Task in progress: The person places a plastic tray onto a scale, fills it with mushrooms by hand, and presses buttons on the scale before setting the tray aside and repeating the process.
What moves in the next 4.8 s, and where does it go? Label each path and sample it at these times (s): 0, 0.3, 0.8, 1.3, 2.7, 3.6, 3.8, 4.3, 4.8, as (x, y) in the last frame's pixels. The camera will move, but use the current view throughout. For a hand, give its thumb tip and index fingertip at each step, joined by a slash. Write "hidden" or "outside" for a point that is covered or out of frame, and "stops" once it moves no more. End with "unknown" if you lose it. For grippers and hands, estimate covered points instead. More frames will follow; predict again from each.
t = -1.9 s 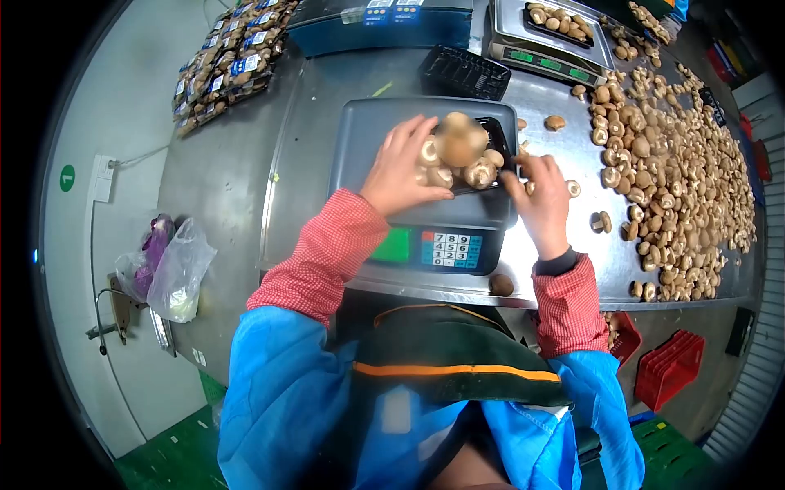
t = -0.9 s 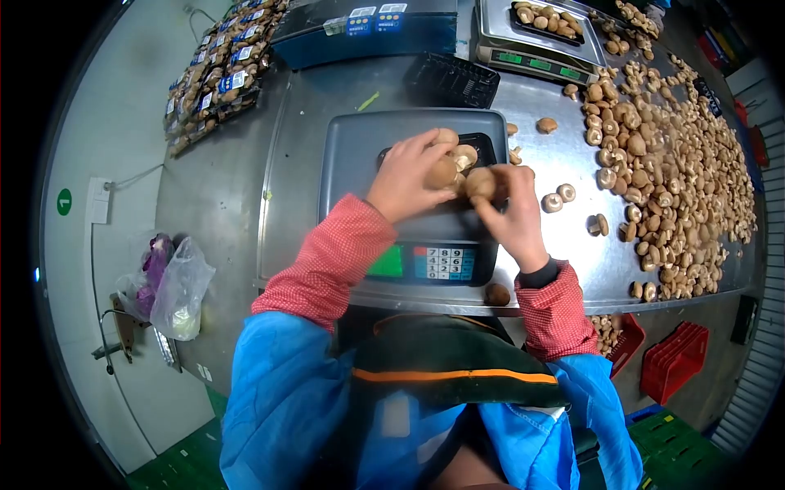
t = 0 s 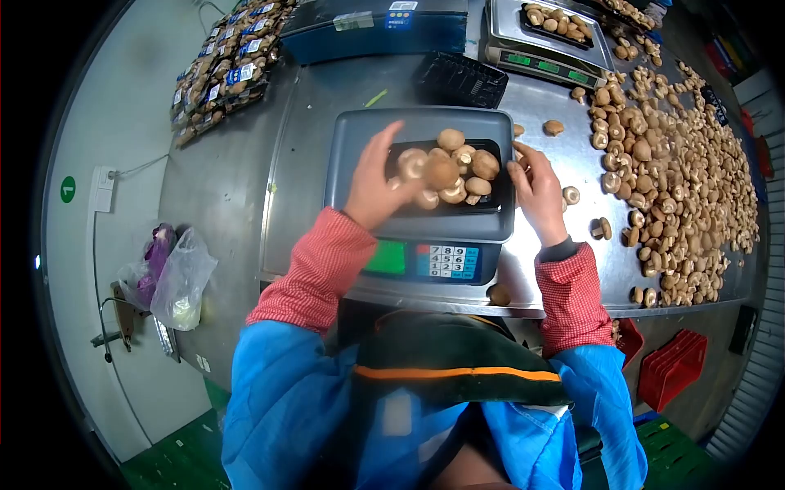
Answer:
black plastic tray: (444, 175) (444, 175) (428, 163) (386, 16) outside outside stops
black plastic tray: hidden hidden hidden (460, 79) (460, 82) (485, 79) (523, 146) (611, 298) (614, 231)
stack of black plastic trays: (464, 81) (464, 81) (464, 81) (460, 81) (466, 94) (477, 104) (460, 82) stops
large brown mushroom: (485, 164) (485, 164) (471, 153) (420, 0) hidden hidden hidden hidden hidden
handful of brown mushrooms: hidden hidden hidden hidden hidden hidden hidden (634, 161) (613, 165)
left hand: (415, 178)/(398, 123) (375, 188)/(368, 174) (374, 187)/(376, 173) (342, 44)/(341, 33) outside (441, 49)/(444, 43) (496, 116)/(499, 102) (616, 174)/(614, 137) (596, 172)/(608, 130)
right hand: (511, 166)/(514, 147) (518, 171)/(521, 153) (497, 163)/(496, 157) (462, 103)/(470, 97) (466, 103)/(469, 99) (494, 124)/(501, 123) (530, 194)/(553, 173) (636, 306)/(646, 304) (635, 239)/(645, 239)

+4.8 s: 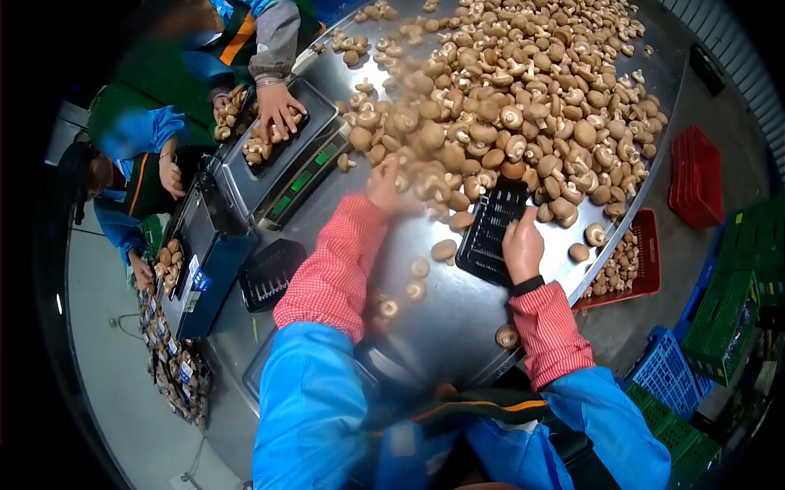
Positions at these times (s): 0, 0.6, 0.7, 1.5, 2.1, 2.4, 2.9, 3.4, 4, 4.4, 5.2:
black plastic tray: (494, 230) (487, 227) (489, 235) (410, 305) (299, 384) stops
round brown mushroom: hidden hidden hidden hidden (290, 450) (290, 450) (309, 435) (332, 415) (311, 375) (323, 379) (333, 374)
handful of brown mushrooms: (429, 181) (475, 226) (481, 233) (397, 317) (287, 402) stops
left hand: (420, 212)/(393, 157) (476, 260)/(455, 202) (484, 266)/(465, 210) (350, 330)/(356, 312) (269, 385)/(269, 374) (262, 404)/(261, 395) (304, 433)/(282, 423) (307, 442)/(267, 423) (313, 407)/(256, 386) (328, 404)/(281, 378) (279, 421)/(261, 409)
right hand: (515, 223)/(524, 209) (507, 205)/(499, 200) (511, 215)/(499, 210) (452, 294)/(431, 290) (355, 397)/(357, 386) (342, 400)/(337, 389) (320, 416)/(317, 410) (341, 413)/(327, 393) (317, 381)/(304, 365) (326, 382)/(313, 374) (319, 364)/(309, 351)

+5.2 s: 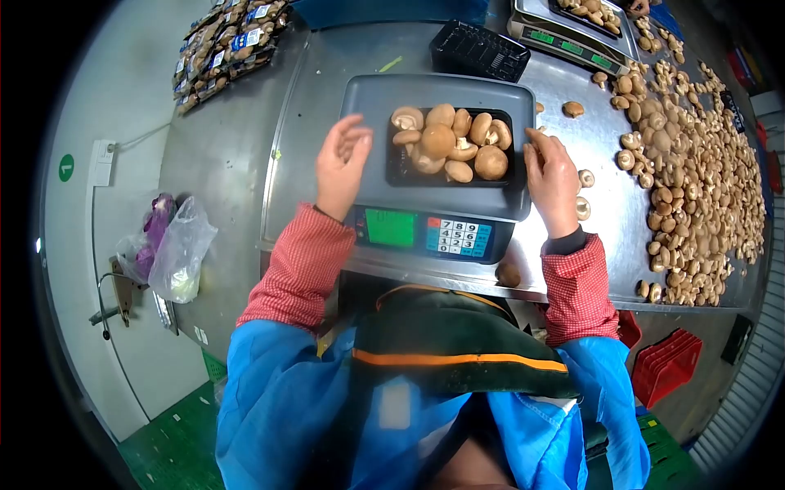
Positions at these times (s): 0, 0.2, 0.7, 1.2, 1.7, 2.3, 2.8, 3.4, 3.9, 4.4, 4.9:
black plastic tray: (450, 147) (450, 147) (450, 147) (450, 147) (450, 147) (450, 147) (454, 147) (415, 51) outside stops
black plastic tray: hidden hidden hidden hidden hidden hidden hidden (484, 41) (477, 42) (491, 18) (593, 238)
stack of black plastic trays: (480, 53) (480, 53) (480, 53) (480, 53) (480, 53) (480, 53) (480, 53) (480, 53) (479, 50) (490, 26) (535, 56)
round brown mushroom: (491, 163) (491, 163) (491, 163) (491, 163) (491, 163) (491, 163) (489, 166) (452, 60) outside outside hidden
handful of brown mushrooms: (442, 140) (442, 140) (442, 139) (439, 140) (441, 141) (438, 146) (443, 139) (404, 42) outside stops
left hand: (372, 144)/(357, 117) (400, 156)/(382, 119) (454, 158)/(443, 112) (451, 154)/(435, 115) (447, 150)/(435, 110) (436, 139)/(417, 98) (393, 168)/(385, 156) (354, 72)/(355, 59) outside (418, 4)/(426, 11) (579, 195)/(587, 185)
right hand: (526, 148)/(528, 131) (488, 128)/(487, 105) (474, 132)/(470, 117) (474, 132)/(469, 110) (466, 133)/(465, 116) (495, 127)/(485, 100) (518, 168)/(520, 164) (515, 63)/(519, 63) (478, 70)/(482, 66) (490, 54)/(495, 48) (596, 231)/(605, 209)

